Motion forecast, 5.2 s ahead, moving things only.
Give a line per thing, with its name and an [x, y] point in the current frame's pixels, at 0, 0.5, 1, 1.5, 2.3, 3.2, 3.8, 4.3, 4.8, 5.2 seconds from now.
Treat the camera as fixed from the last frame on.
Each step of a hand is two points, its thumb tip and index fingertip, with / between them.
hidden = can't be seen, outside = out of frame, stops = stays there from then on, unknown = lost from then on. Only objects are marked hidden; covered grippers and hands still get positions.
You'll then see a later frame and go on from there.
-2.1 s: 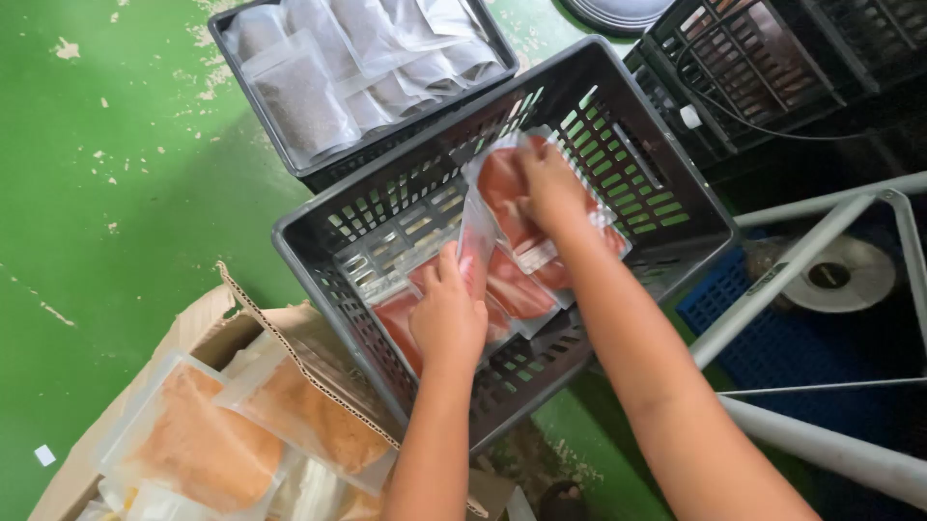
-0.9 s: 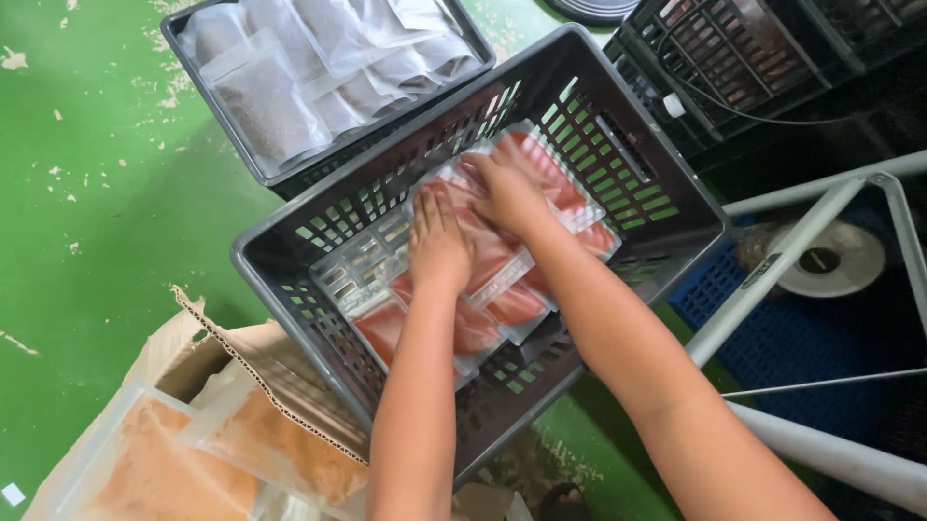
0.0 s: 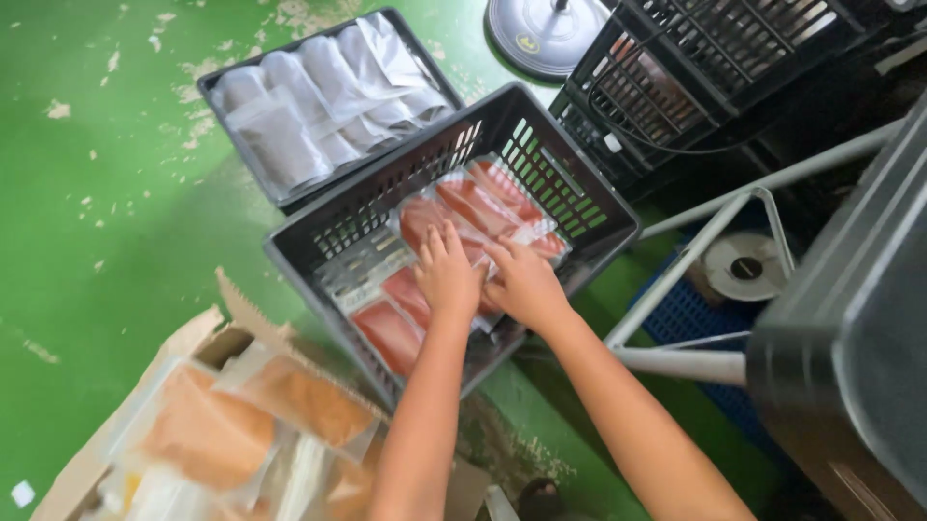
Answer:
left hand: [484, 261]/[445, 216] [590, 342]/[601, 314] unknown
right hand: [487, 285]/[482, 241] [615, 424]/[624, 333] unknown

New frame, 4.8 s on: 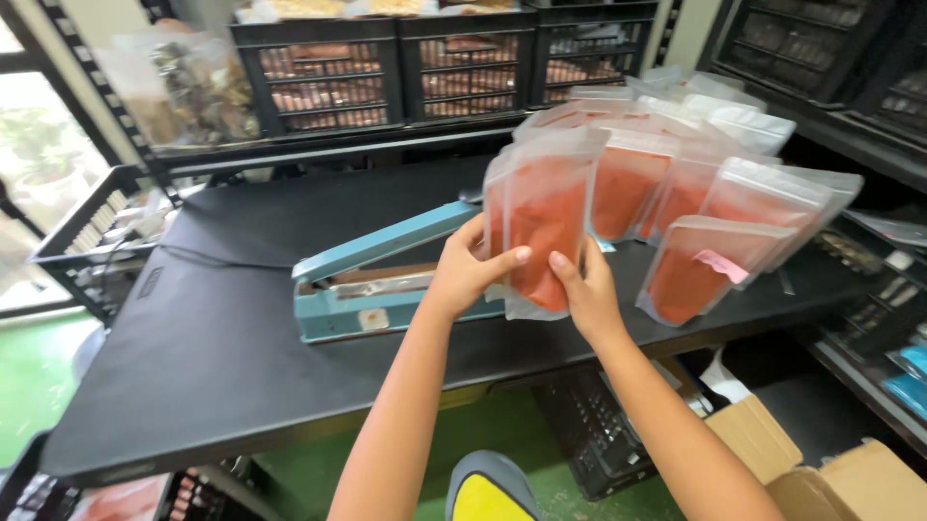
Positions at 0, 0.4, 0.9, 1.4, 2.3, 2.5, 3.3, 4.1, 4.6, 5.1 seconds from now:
clear pouch of red powder: [547, 224] [415, 252] [169, 376] outside outside outside outside outside stops
clear pouch of red powder: [507, 217] [359, 261] [92, 415] outside outside outside outside outside outside outside
left hand: [533, 252]/[513, 212] [371, 325]/[384, 263] [177, 449]/[131, 387] outside outside outside outside outside outside outside
right hand: [552, 248]/[561, 224] [423, 288]/[438, 267] [184, 406]/[220, 377] outside/[60, 513] outside outside outside outside outside outside

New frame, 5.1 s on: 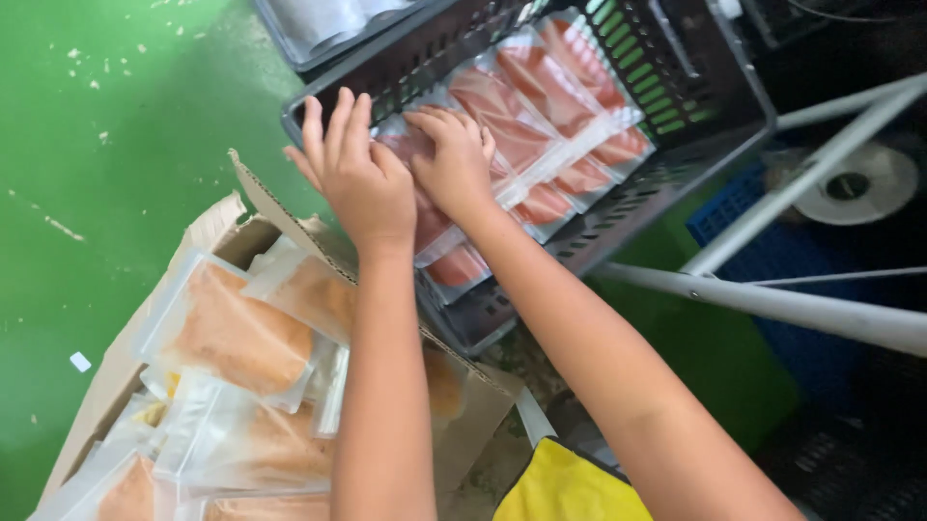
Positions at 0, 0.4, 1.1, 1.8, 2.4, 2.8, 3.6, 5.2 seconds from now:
left hand: [369, 149]/[367, 96] [405, 185]/[389, 137] unknown
right hand: [417, 160]/[405, 118] [537, 166]/[535, 104] unknown

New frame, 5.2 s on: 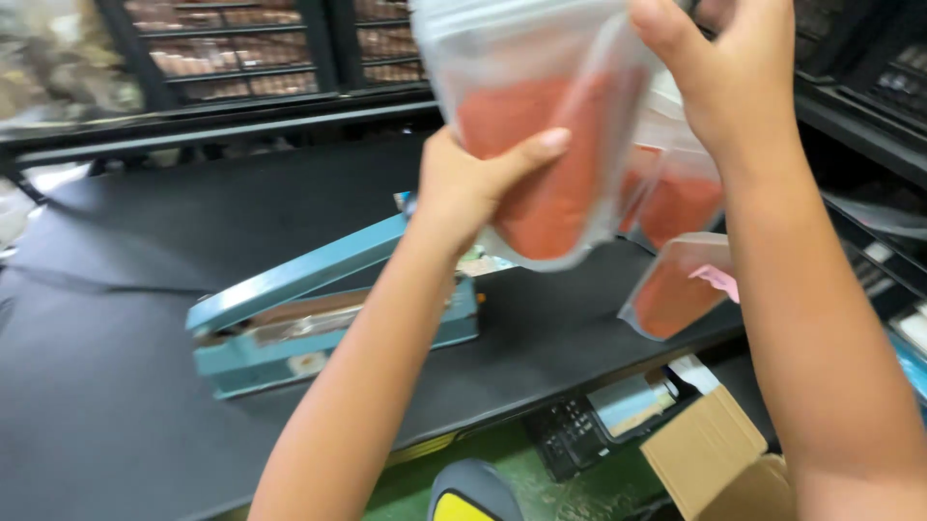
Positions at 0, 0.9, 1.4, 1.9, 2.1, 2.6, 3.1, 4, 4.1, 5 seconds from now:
bunch of red powder pouches: [539, 137] outside outside outside outside outside outside outside outside outside
left hand: [559, 138]/[533, 110] [92, 503]/[61, 438] outside outside outside outside outside outside outside outside
right hand: [643, 0]/outside [195, 430]/[172, 307] outside outside outside outside outside outside outside outside

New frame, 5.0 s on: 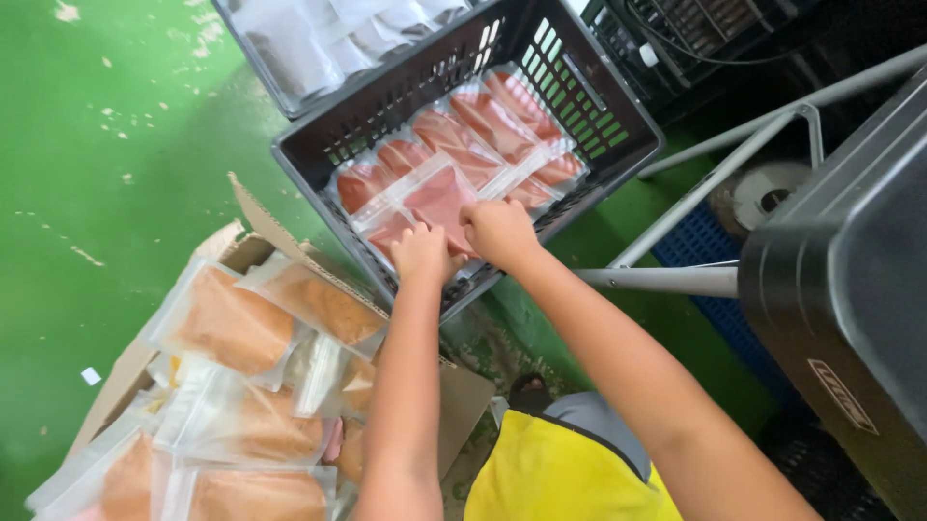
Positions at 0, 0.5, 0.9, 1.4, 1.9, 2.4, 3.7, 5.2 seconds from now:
bunch of red powder pouches: [432, 214] [467, 243] [467, 243] [467, 243] hidden hidden hidden hidden
left hand: [466, 258]/[440, 238] [508, 202]/[501, 183] outside unknown
right hand: [468, 227]/[467, 225] [524, 215]/[518, 187] outside unknown

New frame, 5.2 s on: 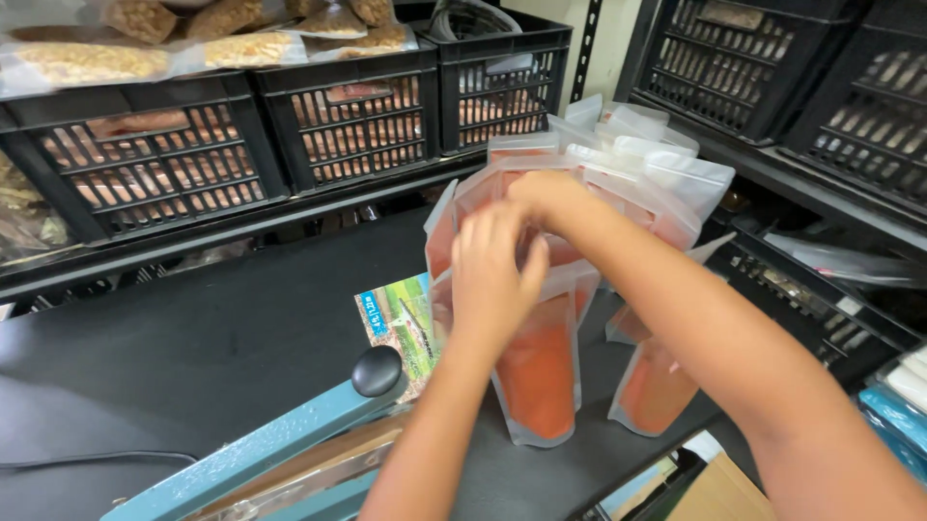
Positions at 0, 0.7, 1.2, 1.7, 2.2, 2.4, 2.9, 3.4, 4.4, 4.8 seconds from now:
clear pouch of red powder: hidden [533, 191] [533, 191] [530, 210] [536, 240] [536, 252] [536, 252] [536, 252] [536, 252] hidden
clear pouch of red powder: hidden hidden [485, 201] [480, 221] [481, 250] [476, 251] hidden hidden hidden hidden
clear pouch of red powder: [524, 152] [524, 152] [524, 152] [524, 152] [524, 152] [524, 152] [536, 169] [547, 195] [580, 222] hidden
left hand: [538, 244]/[529, 211] [506, 177]/[490, 152] [501, 196]/[474, 153] [472, 211]/[483, 199] [504, 245]/[499, 230] [520, 210]/[512, 198] [551, 171]/[521, 120] [528, 189]/[520, 188] [617, 211]/[577, 218] [585, 140]/[567, 162]
right hand: [523, 209]/[523, 212] [574, 189]/[560, 177] [577, 188]/[567, 135] [565, 195]/[561, 188] [573, 222]/[560, 218] [566, 227]/[552, 215] [626, 194]/[635, 180] [646, 223]/[635, 211] [639, 231]/[636, 218] [551, 310]/[541, 266]

